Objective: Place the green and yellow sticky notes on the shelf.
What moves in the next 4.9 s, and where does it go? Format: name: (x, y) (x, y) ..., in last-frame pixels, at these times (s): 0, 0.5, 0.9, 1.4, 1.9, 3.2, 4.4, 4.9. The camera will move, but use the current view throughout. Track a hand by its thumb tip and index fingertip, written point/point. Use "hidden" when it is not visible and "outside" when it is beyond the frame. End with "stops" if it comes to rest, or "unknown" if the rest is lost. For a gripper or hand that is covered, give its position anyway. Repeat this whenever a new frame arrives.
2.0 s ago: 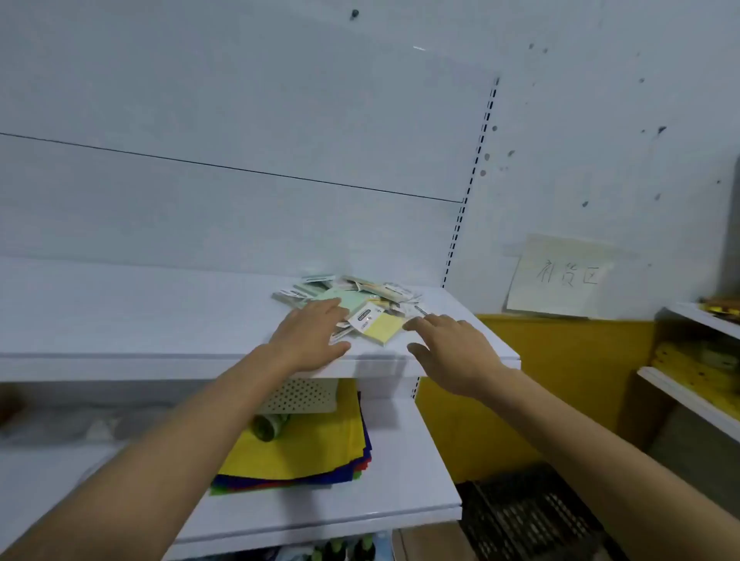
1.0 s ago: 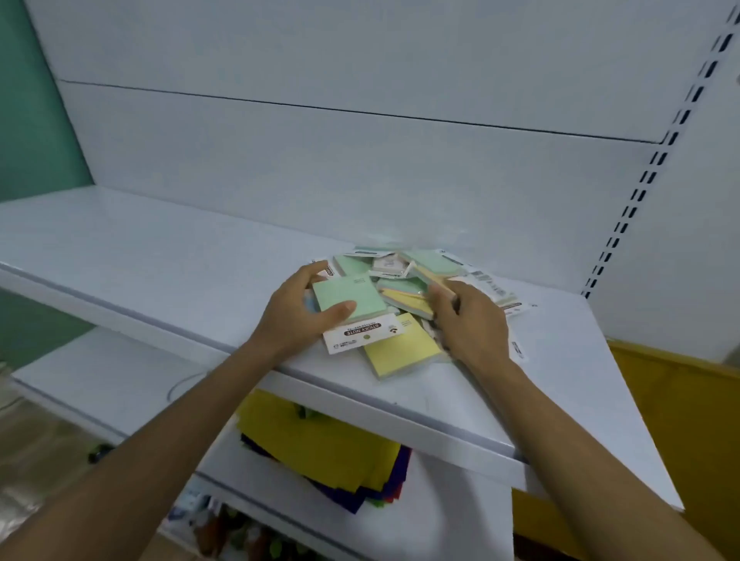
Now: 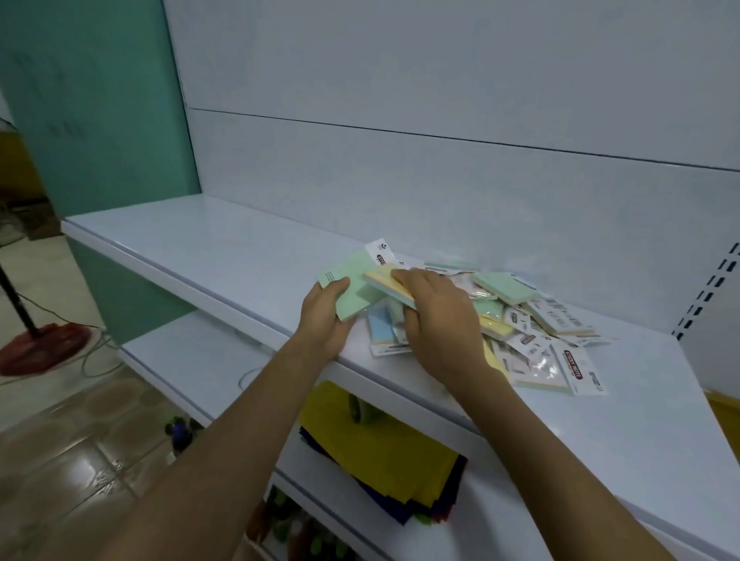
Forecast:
green sticky note pack: (355, 281) (165, 253) outside (105, 195) (229, 202) (259, 196) (256, 193) (250, 191)
yellow sticky note pack: (391, 285) (203, 261) (51, 245) (146, 195) (274, 205) (282, 200) stops
left hand: (350, 284)/(352, 273) (180, 258)/(195, 248) outside (105, 193)/(108, 188) (216, 198)/(215, 197) (242, 194)/(244, 196) (238, 187)/(233, 185) (231, 203)/(238, 197)
right hand: (409, 303)/(397, 276) (180, 298)/(181, 263) outside/(19, 231) (121, 185)/(131, 179) (262, 211)/(267, 200) (273, 203)/(284, 205) (280, 200)/(294, 202) (249, 206)/(271, 207)

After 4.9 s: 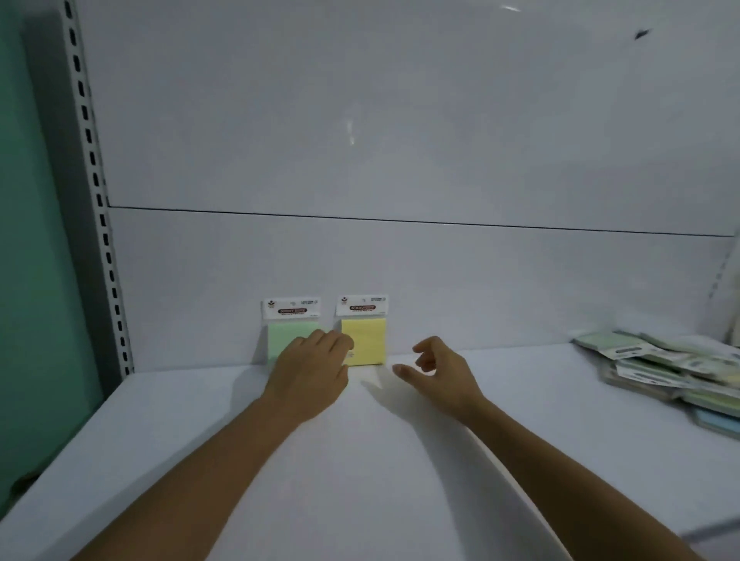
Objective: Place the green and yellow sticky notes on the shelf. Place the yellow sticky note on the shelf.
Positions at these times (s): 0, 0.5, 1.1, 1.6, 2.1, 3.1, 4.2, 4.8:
yellow sticky note pack: hidden hidden hidden hidden hidden (709, 397) outside outside
yellow sticky note pack: hidden hidden hidden hidden hidden outside outside (601, 526)
left hand: (339, 372)/(343, 356) outside outside outside outside/(735, 383) (701, 390)/(702, 393) outside outside
right hand: (395, 365)/(413, 352) outside outside outside (718, 374)/(690, 350) outside outside/(734, 495) (626, 539)/(574, 483)

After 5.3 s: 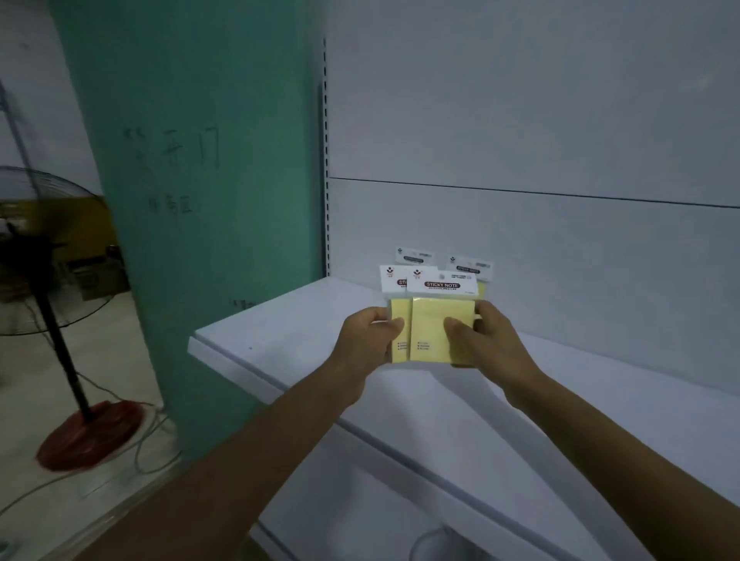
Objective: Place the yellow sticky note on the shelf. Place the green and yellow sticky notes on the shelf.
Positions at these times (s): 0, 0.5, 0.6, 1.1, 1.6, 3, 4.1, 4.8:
yellow sticky note pack: (399, 313) (461, 297) (458, 300) (446, 289) (443, 289) hidden hidden hidden
yellow sticky note pack: (442, 318) (493, 315) (499, 314) (477, 303) (469, 298) stops
left hand: (398, 322)/(405, 321) (461, 309)/(466, 305) (456, 306)/(458, 302) (442, 297)/(441, 273) (441, 308)/(445, 284) (442, 308)/(445, 275) unknown
right hand: (449, 315)/(452, 305) (497, 318)/(504, 312) (504, 318)/(507, 314) (478, 306)/(486, 306) (470, 305)/(487, 300) (462, 313)/(486, 302) unknown

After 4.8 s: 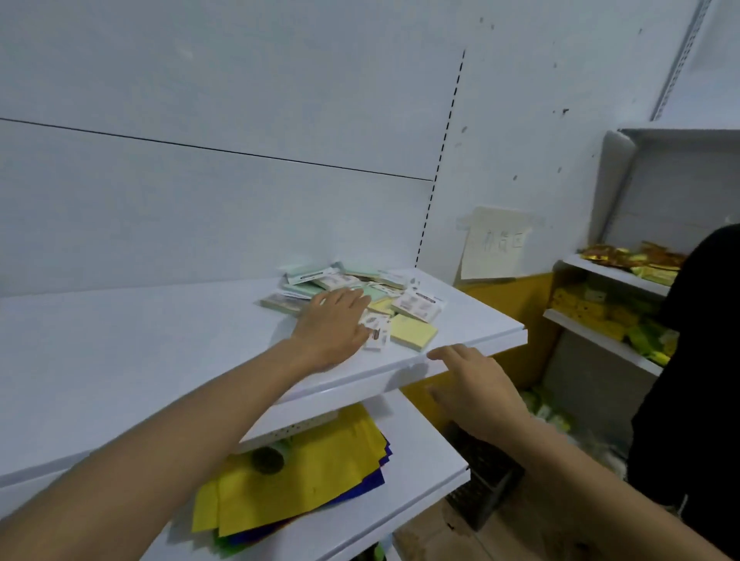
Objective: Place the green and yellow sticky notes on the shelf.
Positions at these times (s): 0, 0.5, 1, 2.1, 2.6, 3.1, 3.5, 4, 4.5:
green sticky note pack: (343, 312) (343, 312) (358, 311) (339, 336) (327, 330) (292, 374) outside hidden hidden
yellow sticky note pack: hidden hidden (360, 275) (389, 279) (386, 281) (315, 322) (78, 478) hidden outside
left hand: (367, 322)/(369, 295) (370, 324)/(357, 313) (350, 313)/(358, 308) (352, 327)/(324, 312) (321, 313)/(324, 311) (289, 332)/(292, 318) outside unknown
right hand: (424, 379)/(422, 345) (366, 304)/(370, 292) (368, 275)/(386, 289) (400, 259)/(389, 247) (397, 291)/(388, 268) (347, 349)/(294, 328) (71, 515)/(49, 477) unknown

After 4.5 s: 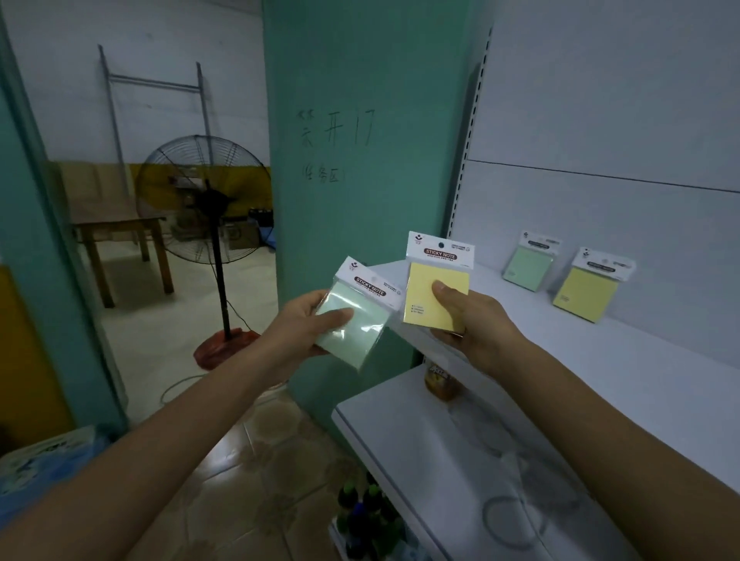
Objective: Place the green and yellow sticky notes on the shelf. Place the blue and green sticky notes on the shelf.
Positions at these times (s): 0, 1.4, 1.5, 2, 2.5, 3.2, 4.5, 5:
green sticky note pack: (356, 315) (526, 264) (528, 266) (529, 263) (530, 263) (530, 262) hidden hidden
yellow sticky note pack: (437, 283) (589, 276) (590, 280) (587, 287) (585, 287) (586, 288) (596, 287) (596, 287)
left hand: (350, 310)/(351, 294) (520, 263)/(521, 248) (524, 263)/(524, 246) (523, 260)/(512, 257) (523, 259)/(514, 263) (524, 260)/(512, 266) outside outside
right hand: (434, 286)/(432, 287) (592, 278)/(605, 281) (594, 284)/(608, 287) (578, 293)/(607, 299) (572, 291)/(606, 300) (563, 296)/(609, 299) unknown

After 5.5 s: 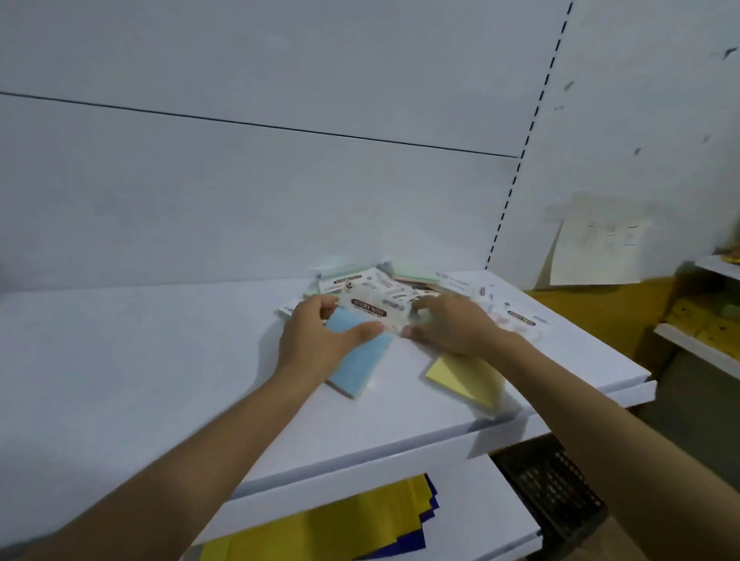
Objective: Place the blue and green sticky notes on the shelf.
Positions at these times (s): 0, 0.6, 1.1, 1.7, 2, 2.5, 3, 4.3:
blue sticky note pack: (360, 345) (374, 295) (432, 345) (225, 418) outside hidden outside outside
green sticky note pack: (440, 294) (487, 253) (483, 296) (341, 339) outside hidden outside outside
left hand: (380, 321)/(341, 299) (380, 289)/(385, 289) (424, 283)/(449, 280) (234, 432)/(237, 400) outside unknown
right hand: (397, 329)/(412, 313) (512, 238)/(481, 267) (504, 292)/(463, 276) (365, 357)/(340, 353) (55, 506)/(60, 493) unknown

